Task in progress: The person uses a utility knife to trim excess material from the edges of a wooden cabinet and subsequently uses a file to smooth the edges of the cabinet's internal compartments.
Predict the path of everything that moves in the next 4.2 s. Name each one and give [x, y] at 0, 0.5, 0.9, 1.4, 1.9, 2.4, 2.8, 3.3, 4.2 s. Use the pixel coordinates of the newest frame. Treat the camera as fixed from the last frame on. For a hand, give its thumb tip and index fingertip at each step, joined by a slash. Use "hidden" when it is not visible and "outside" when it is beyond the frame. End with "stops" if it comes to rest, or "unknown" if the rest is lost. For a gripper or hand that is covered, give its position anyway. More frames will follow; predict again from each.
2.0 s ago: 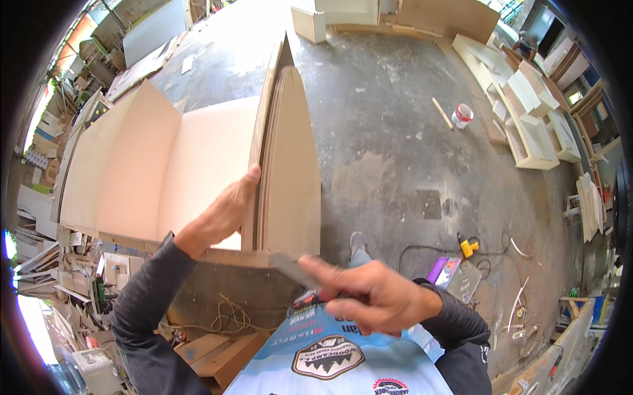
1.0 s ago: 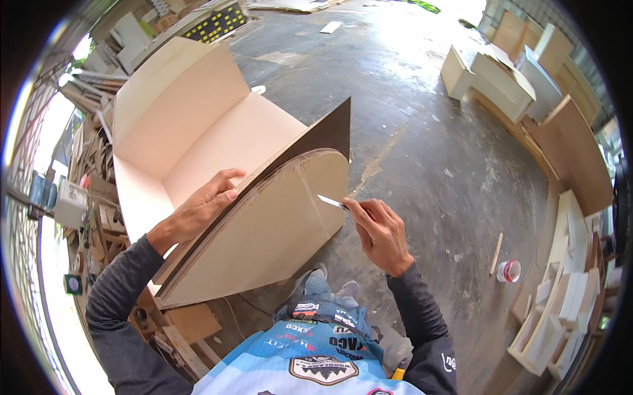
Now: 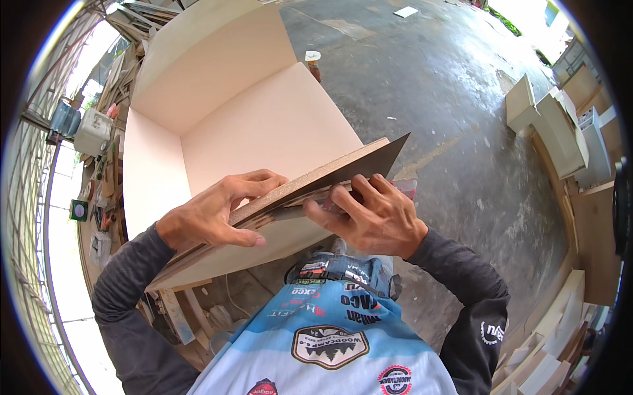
red utility knife: [338, 200] [346, 197] [350, 197] [350, 196] [351, 195] [355, 193] stops
long plywood strip: [274, 196] [286, 188] [293, 185] [295, 183] [295, 183] [298, 183] [290, 186] [281, 190] [277, 190]
left hand: [262, 245]/[291, 196] [270, 240]/[301, 190] [277, 237]/[308, 186] [278, 234]/[310, 190] [278, 231]/[312, 190] [282, 227]/[322, 187] [283, 226]/[329, 187] [288, 229]/[329, 188] [291, 226]/[324, 195]
right hand: [336, 213]/[316, 201] [344, 210]/[323, 197] [349, 211]/[327, 198] [356, 208]/[331, 197] [355, 207]/[332, 195] [357, 206]/[340, 192] [359, 207]/[338, 194] [358, 209]/[343, 193] [358, 208]/[345, 193]

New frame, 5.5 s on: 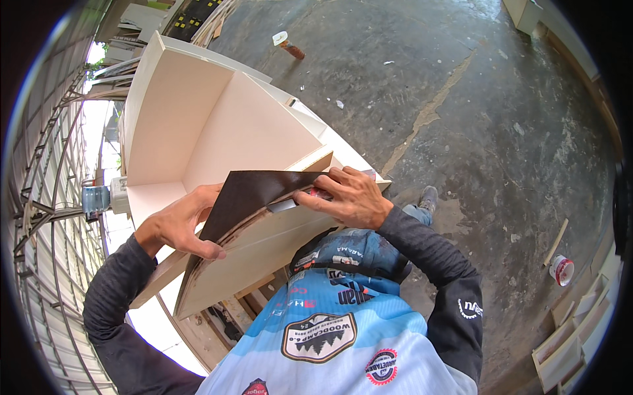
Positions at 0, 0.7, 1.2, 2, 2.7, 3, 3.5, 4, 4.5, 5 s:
red utility knife: [316, 194] [324, 190] [329, 190] [341, 189] [347, 188] [348, 190] [369, 191] [376, 166] [371, 179] [373, 188]
long plywood strip: [182, 257] [177, 255] [176, 257] [170, 263] [167, 269] [171, 272] [123, 204] [182, 174] [185, 166] [191, 174]
left hand: [224, 256]/[248, 216] [224, 252]/[250, 199] [195, 161]/[247, 187] [263, 160]/[279, 195] [284, 196]/[289, 199] [282, 200]/[293, 192] [125, 135]/[135, 115] [218, 154]/[240, 149] [271, 153]/[292, 160] [295, 159]/[308, 164]
right hand: [322, 200]/[295, 195] [331, 201]/[303, 192] [334, 200]/[309, 191] [340, 198]/[321, 187] [347, 196]/[330, 184] [347, 197]/[333, 185] [362, 189]/[355, 174] [369, 168]/[371, 151] [363, 184]/[366, 167] [366, 193]/[368, 176]

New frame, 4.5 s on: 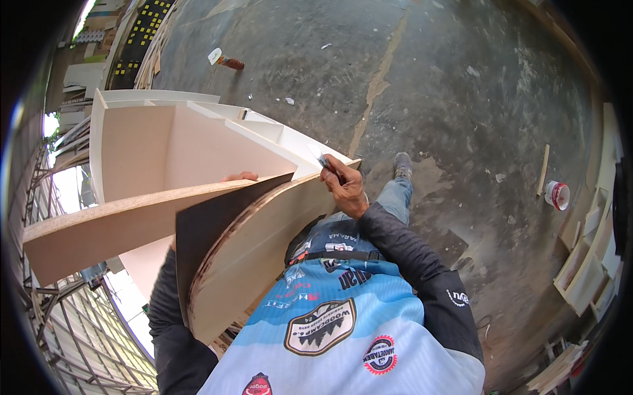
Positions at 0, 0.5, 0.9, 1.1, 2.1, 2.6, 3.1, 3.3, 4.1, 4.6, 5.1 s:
red utility knife: [330, 168] [335, 176] [316, 193] [307, 189] [288, 191] [304, 183] [302, 182] [303, 182] [323, 175] [379, 168] [399, 188]
long plywood strip: [153, 213] [160, 219] [157, 217] [156, 219] [157, 216] [156, 216] [155, 214] [156, 214] [156, 206] [206, 132] [228, 138]
left hand: [224, 177]/[245, 176] [246, 175]/[261, 175] [249, 181]/[262, 183] [251, 182]/[263, 185] [258, 186]/[267, 191] [260, 185]/[268, 191] [257, 184]/[265, 191] [257, 183]/[265, 189] [256, 174]/[263, 181] [255, 211]/[264, 198] [224, 160]/[249, 173]
right hand: [324, 175]/[322, 157] [330, 183]/[326, 166] [320, 198]/[308, 186] [313, 194]/[301, 183] [299, 193]/[280, 185] [311, 188]/[296, 179] [308, 187]/[297, 179] [309, 186]/[299, 178] [326, 181]/[317, 172] [378, 175]/[377, 165] [394, 190]/[394, 182]

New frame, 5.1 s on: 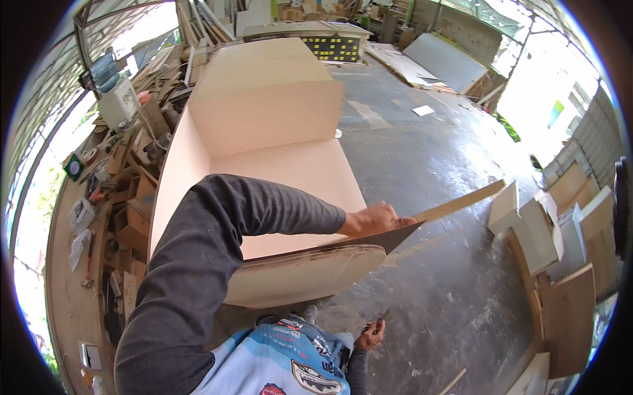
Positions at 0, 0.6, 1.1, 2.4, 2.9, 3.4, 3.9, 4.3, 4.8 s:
red utility knife: [380, 324] [312, 384] [274, 392] [167, 351] [148, 281] [174, 268] [187, 274] [188, 276] [211, 297]
long plywood strip: [420, 216] [362, 148] [239, 196] [201, 200] [208, 198] [208, 195] [212, 198] stops
left hand: [415, 222]/[385, 235] [310, 135]/[307, 149] [221, 172]/[236, 180] [191, 172]/[203, 161] [197, 175]/[221, 196] [197, 190]/[216, 224] [200, 198]/[213, 232] [202, 201]/[214, 234] [200, 200]/[208, 233]
right hand: [375, 323]/[378, 318] [307, 385]/[307, 385] [273, 390]/[273, 392] [161, 357]/[176, 378] [140, 286]/[147, 317] [163, 266]/[179, 305] [184, 282]/[192, 289] [182, 281]/[197, 296] [209, 307]/[215, 320]

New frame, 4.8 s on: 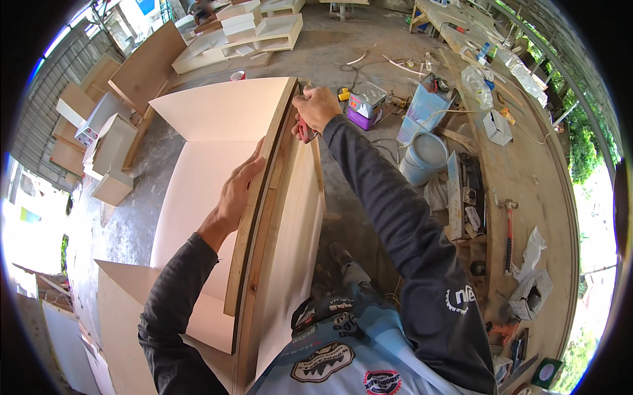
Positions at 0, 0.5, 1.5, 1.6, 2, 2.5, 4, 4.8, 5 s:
red utility knife: [303, 120] [301, 147] [283, 208] [282, 208] [272, 256] [269, 284] [318, 367] [310, 125] [303, 116]
long plywood strip: [257, 183] [257, 186] [247, 214] [246, 215] [246, 212] [242, 216] [246, 204] [246, 192] [248, 186]
left hand: [261, 159]/[273, 144] [263, 155]/[275, 137] [253, 175]/[274, 178] [251, 177]/[272, 177] [250, 176]/[271, 178] [247, 176]/[261, 171] [250, 175]/[265, 172] [253, 163]/[265, 152] [256, 159]/[267, 147]
right hand: [295, 99]/[300, 99] [290, 125]/[296, 124] [272, 183]/[279, 169] [272, 182]/[279, 169] [259, 236]/[265, 236] [257, 276]/[264, 273] [317, 369]/[305, 325] [304, 103]/[312, 88] [297, 97]/[304, 85]

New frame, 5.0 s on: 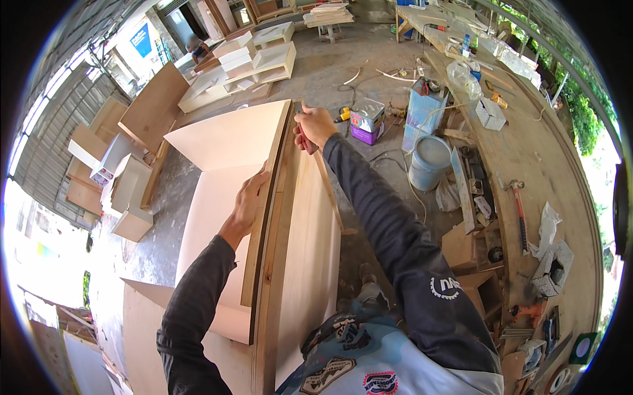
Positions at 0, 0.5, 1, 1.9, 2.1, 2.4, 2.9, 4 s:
red utility knife: [304, 134] [304, 137] [302, 139] [296, 201] [297, 209] [291, 238] [282, 311] [297, 377]
long plywood strip: [261, 200] [261, 199] [264, 199] [261, 218] [260, 224] [259, 225] [258, 224] [254, 207]
left hand: [265, 174]/[274, 165] [264, 175]/[275, 168] [265, 173]/[279, 168] [263, 186]/[282, 188] [261, 192]/[282, 195] [258, 188]/[280, 194] [260, 184]/[276, 183] [252, 180]/[258, 163]
right hand: [295, 118]/[301, 108] [299, 117]/[296, 117] [293, 124]/[293, 126] [286, 187]/[291, 169] [284, 191]/[290, 172] [278, 225]/[282, 213] [272, 312]/[274, 294] [296, 386]/[278, 348]

